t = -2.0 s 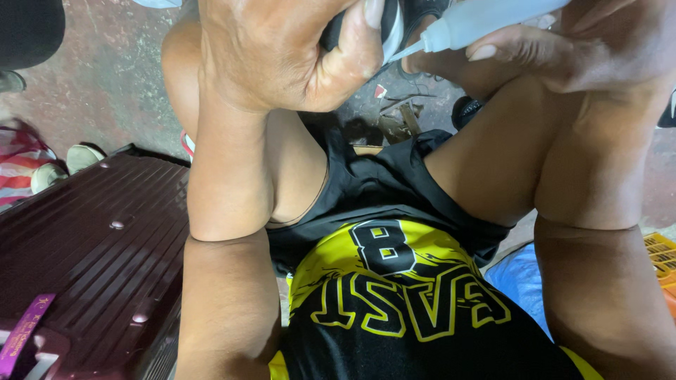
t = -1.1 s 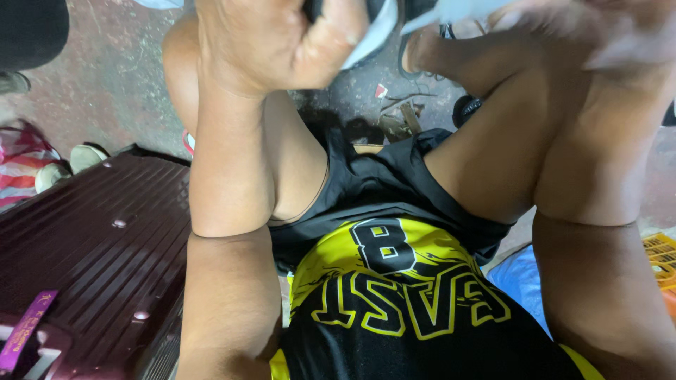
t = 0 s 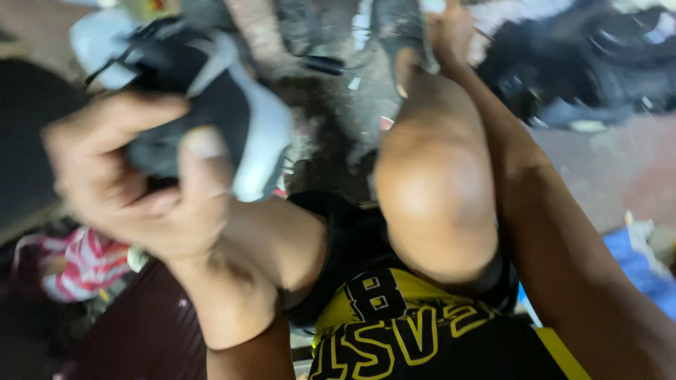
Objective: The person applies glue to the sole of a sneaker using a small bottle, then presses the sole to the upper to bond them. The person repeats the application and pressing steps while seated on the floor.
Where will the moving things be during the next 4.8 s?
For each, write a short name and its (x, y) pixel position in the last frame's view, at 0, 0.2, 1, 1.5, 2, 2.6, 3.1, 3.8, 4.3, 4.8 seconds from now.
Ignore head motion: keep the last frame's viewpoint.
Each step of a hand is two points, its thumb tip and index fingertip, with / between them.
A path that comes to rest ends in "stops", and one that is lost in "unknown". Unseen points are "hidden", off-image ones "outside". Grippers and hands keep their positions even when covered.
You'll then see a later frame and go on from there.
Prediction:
black sneaker with white sole: (190, 100) (183, 89) (108, 349) (153, 264) (192, 251) (308, 225) (209, 280) (176, 211) (197, 228) (233, 215)
small translucent glue bottle: (434, 5) (429, 2) hidden hidden hidden (420, 31) (420, 31) (420, 31) hidden hidden
left hand: (211, 126)/(164, 113) (240, 121)/(196, 105) (220, 334)/outside (207, 316)/(146, 366) (275, 311)/(238, 339) (386, 247)/(366, 245) (236, 315)/(217, 294) (191, 221)/(185, 205) (188, 246)/(183, 227) (198, 220)/(202, 210)
right hand: (429, 0)/outside outside (362, 294)/(325, 149) (315, 262)/(267, 162) (371, 213)/(325, 152) (407, 230)/(380, 198) (309, 278)/(272, 221) (235, 192)/(230, 165) (236, 221)/(228, 183) (270, 212)/(260, 181)

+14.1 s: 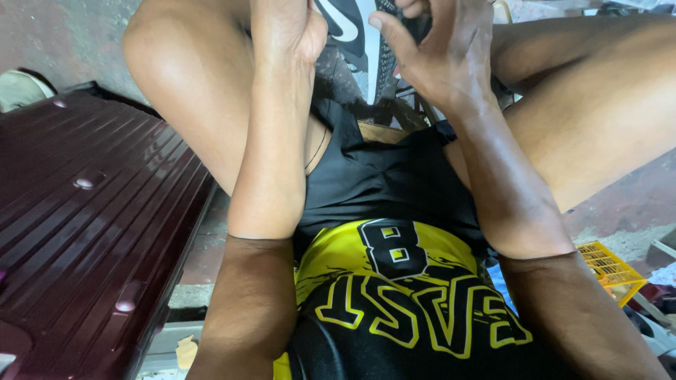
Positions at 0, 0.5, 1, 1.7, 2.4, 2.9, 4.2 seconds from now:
black sneaker with white sole: (354, 37) (358, 28) (368, 14) outside outside outside outside
right hand: (382, 26)/(409, 8) (398, 21)/outside outside/(374, 18) outside (435, 22)/outside outside outside

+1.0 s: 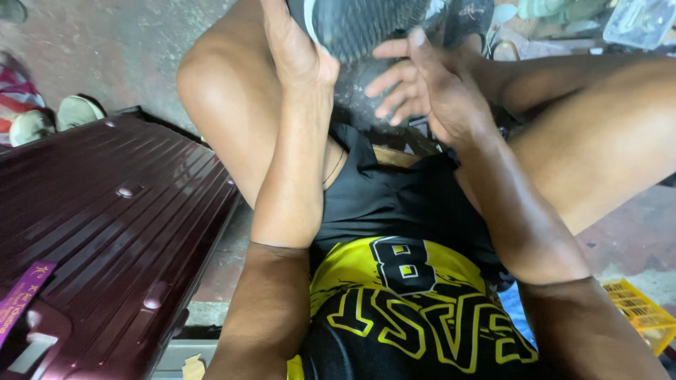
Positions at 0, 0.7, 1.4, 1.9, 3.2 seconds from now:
black sneaker with white sole: (383, 58) (398, 38) (407, 35) (406, 33) (402, 48)
right hand: (422, 38)/(389, 61) (457, 31)/(433, 9) (437, 66)/outside (460, 37)/outside (467, 32)/(459, 21)

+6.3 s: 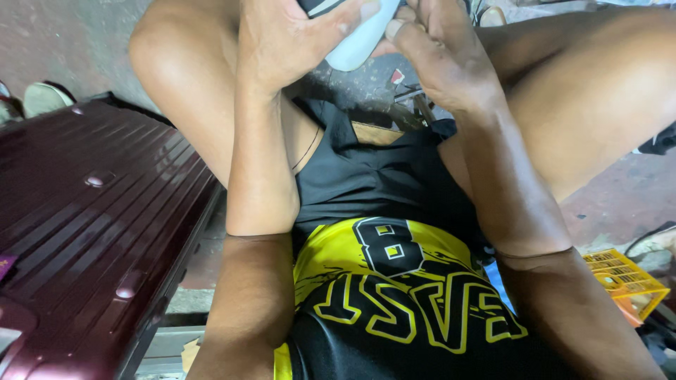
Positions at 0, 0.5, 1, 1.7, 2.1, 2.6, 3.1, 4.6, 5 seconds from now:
black sneaker with white sole: (354, 23) (380, 20) (408, 21) (455, 28) (458, 21) outside outside outside outside
right hand: (391, 25)/outside (416, 52)/outside (444, 63)/outside (491, 76)/outside (496, 69)/outside (644, 57)/(619, 45) (530, 37)/(530, 27) outside outside

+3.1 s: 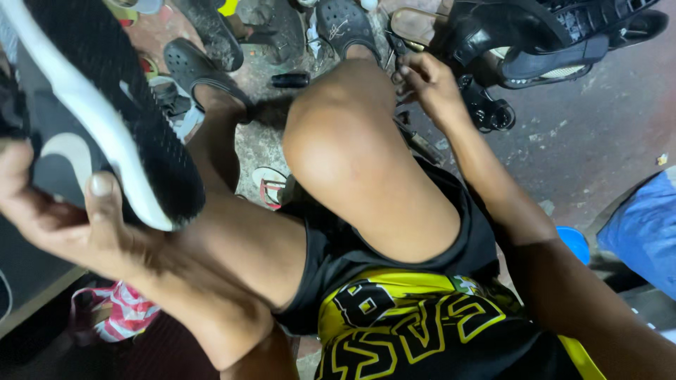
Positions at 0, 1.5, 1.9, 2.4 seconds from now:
black sneaker with white sole: (90, 116) (108, 217) (141, 225) (172, 214)
small translucent glue bottle: hidden outside (384, 66) (259, 185)
left hand: (102, 167)/(24, 151) (94, 240)/(40, 203) (145, 232)/(94, 221) (169, 221)/(129, 214)
right hand: (401, 65)/(399, 55) outside (407, 91)/(385, 55) (260, 202)/(248, 153)

